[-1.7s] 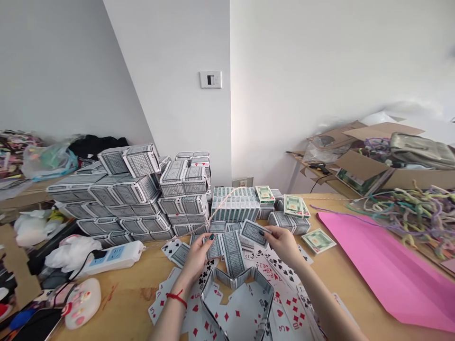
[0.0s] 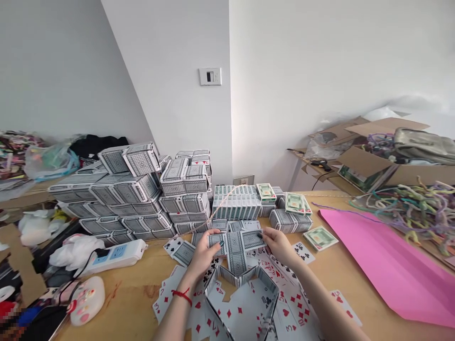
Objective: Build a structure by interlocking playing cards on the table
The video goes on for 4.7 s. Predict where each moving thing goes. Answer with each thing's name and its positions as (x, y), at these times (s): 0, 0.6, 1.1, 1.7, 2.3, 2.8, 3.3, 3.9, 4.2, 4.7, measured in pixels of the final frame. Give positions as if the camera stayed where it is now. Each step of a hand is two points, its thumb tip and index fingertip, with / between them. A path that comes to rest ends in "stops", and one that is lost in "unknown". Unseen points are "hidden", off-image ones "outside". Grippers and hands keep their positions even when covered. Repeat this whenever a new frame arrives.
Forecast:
right hand: (260, 234)/(265, 244) (256, 236)/(256, 244) (252, 239)/(254, 246) (258, 235)/(258, 243) (251, 237)/(254, 246) (253, 236)/(255, 246) (259, 233)/(260, 243) (256, 235)/(257, 245) (253, 236)/(256, 246) (248, 242)/(252, 250)

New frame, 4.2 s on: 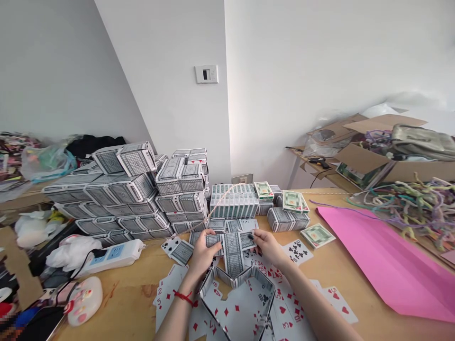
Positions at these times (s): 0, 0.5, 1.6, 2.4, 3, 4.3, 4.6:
right hand: (250, 234)/(253, 244) (245, 241)/(250, 248) (250, 236)/(254, 245) (247, 237)/(251, 245) (246, 237)/(250, 250) (244, 241)/(250, 251) (244, 240)/(249, 251)

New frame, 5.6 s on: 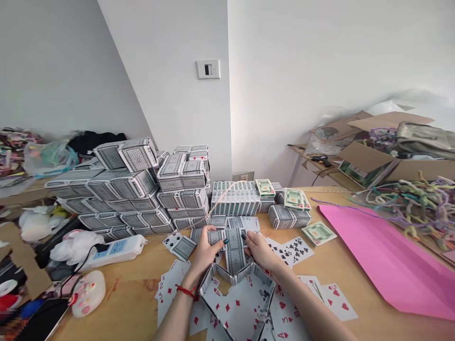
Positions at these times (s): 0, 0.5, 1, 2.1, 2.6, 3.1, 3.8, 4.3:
right hand: (243, 236)/(249, 247) (243, 237)/(247, 247) (243, 235)/(247, 247) (248, 237)/(249, 240) (246, 236)/(251, 241) (246, 235)/(251, 239) (245, 236)/(243, 227) (245, 234)/(249, 238)

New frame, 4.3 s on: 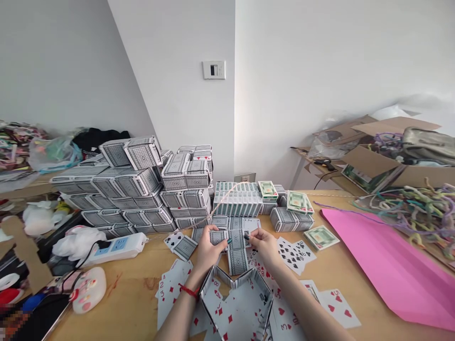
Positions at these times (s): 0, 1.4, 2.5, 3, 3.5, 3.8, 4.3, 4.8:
interlocked playing card piece: (232, 246) (232, 246) (229, 238) (233, 239) (228, 235) stops
left hand: (224, 240)/(217, 233) (223, 239)/(218, 232) (219, 232)/(214, 224) (227, 240)/(226, 230) (220, 235)/(220, 229) stops
right hand: (247, 235)/(251, 240) (243, 239)/(240, 232) (242, 250)/(241, 248) (250, 235)/(248, 237) (262, 247)/(260, 232) (258, 253)/(258, 236) (256, 253)/(258, 242) (257, 254)/(257, 241)

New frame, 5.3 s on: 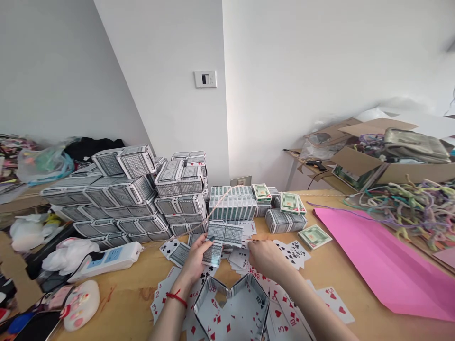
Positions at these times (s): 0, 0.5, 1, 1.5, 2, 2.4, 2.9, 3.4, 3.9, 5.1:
interlocked playing card piece: (221, 239) (211, 234) (210, 236) (214, 235) (215, 236) (215, 235) (215, 236) (218, 239) (220, 242) (221, 248)
gray-backed playing card: (247, 242) (254, 234) (241, 235) (241, 237) (244, 238) (246, 235) (245, 236) (247, 247) (244, 245) (238, 245)
left hand: (214, 241)/(215, 235) (206, 238)/(204, 237) (206, 240)/(203, 241) (207, 241)/(206, 235) (208, 240)/(205, 234) (207, 240)/(205, 234) (208, 239)/(205, 235) (210, 241)/(210, 234) (213, 243)/(213, 236) (219, 248)/(220, 240)
right hand: (255, 254)/(255, 259) (257, 231)/(270, 244) (245, 241)/(246, 245) (249, 235)/(253, 248) (252, 235)/(255, 249) (254, 233)/(258, 246) (254, 234)/(256, 246) (252, 241)/(257, 251) (249, 242)/(260, 252) (247, 236)/(249, 251)

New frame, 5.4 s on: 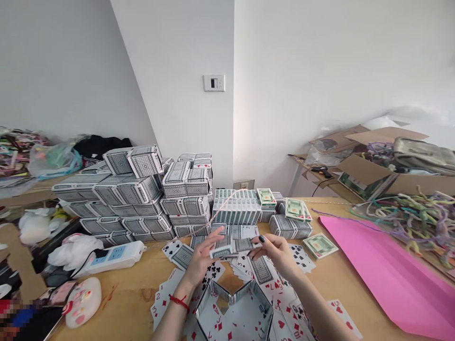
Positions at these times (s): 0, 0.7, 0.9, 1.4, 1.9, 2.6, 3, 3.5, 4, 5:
gray-backed playing card: (244, 244) (242, 249) (242, 250) (240, 250) (240, 251) (240, 253) (240, 255) (240, 254) (239, 250) hidden
gray-backed playing card: (262, 270) (262, 270) (262, 270) (262, 270) hidden hidden hidden hidden hidden (260, 250)
left hand: (224, 256)/(222, 238) (225, 251)/(226, 236) (225, 252)/(227, 236) (227, 251)/(228, 243) (227, 252)/(228, 251) (229, 254)/(229, 250) (230, 253)/(230, 247) (233, 254)/(232, 250) (227, 249)/(227, 244) (217, 240)/(218, 237)
right hand: (260, 237)/(251, 244) (248, 247)/(252, 253) (248, 248)/(251, 254) (246, 248)/(248, 255) (249, 251)/(253, 258) (241, 254)/(249, 262) (243, 245)/(245, 259) (245, 243)/(243, 253) (245, 246)/(239, 243) (262, 236)/(264, 239)

